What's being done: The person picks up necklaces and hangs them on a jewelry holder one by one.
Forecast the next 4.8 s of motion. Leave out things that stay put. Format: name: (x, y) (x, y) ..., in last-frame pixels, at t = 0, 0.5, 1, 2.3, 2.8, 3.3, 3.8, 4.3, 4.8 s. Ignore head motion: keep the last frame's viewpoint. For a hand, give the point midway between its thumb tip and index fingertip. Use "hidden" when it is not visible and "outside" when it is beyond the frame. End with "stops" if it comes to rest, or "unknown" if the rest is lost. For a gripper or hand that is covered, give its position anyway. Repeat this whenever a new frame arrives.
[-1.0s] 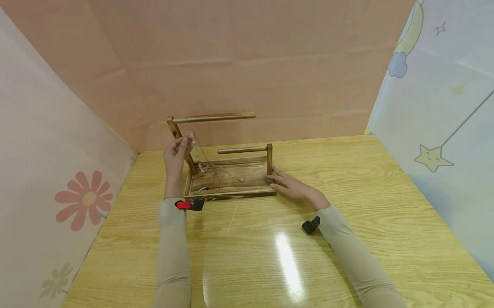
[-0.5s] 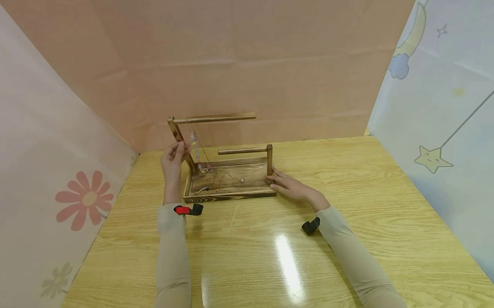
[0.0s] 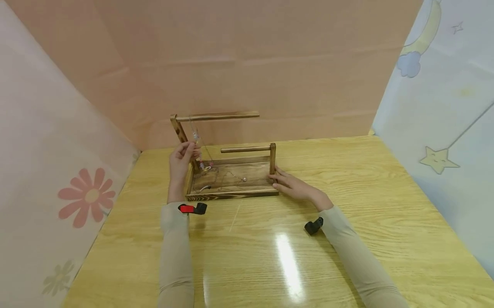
left hand: (196, 144) (210, 152) (218, 161) (228, 172) (228, 174) (230, 175) (230, 177) (227, 177) (227, 170)

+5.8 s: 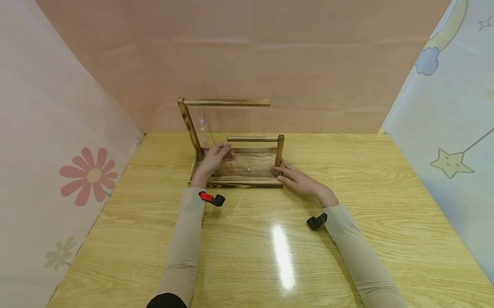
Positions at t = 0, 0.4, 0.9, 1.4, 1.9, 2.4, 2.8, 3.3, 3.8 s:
thin chain necklace with pearl pendant: (237, 164) (237, 163) (237, 162) (237, 162) (237, 162) (235, 162) (233, 161) (226, 160) (217, 154)
left hand: (235, 147) (236, 146) (236, 147) (235, 150) (234, 150) (233, 149) (231, 148) (228, 145) (223, 139)

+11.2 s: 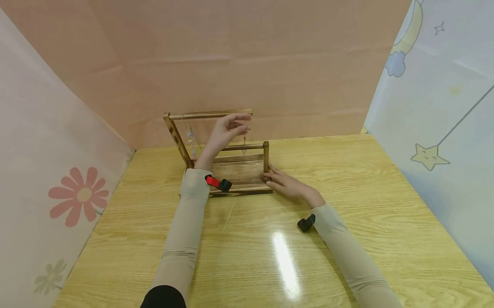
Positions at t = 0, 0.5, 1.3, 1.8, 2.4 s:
thin chain necklace with pearl pendant: (245, 141) (249, 139) (251, 133) (253, 130) (256, 127)
left hand: (251, 121) (255, 117) (258, 112) (257, 108) (262, 105)

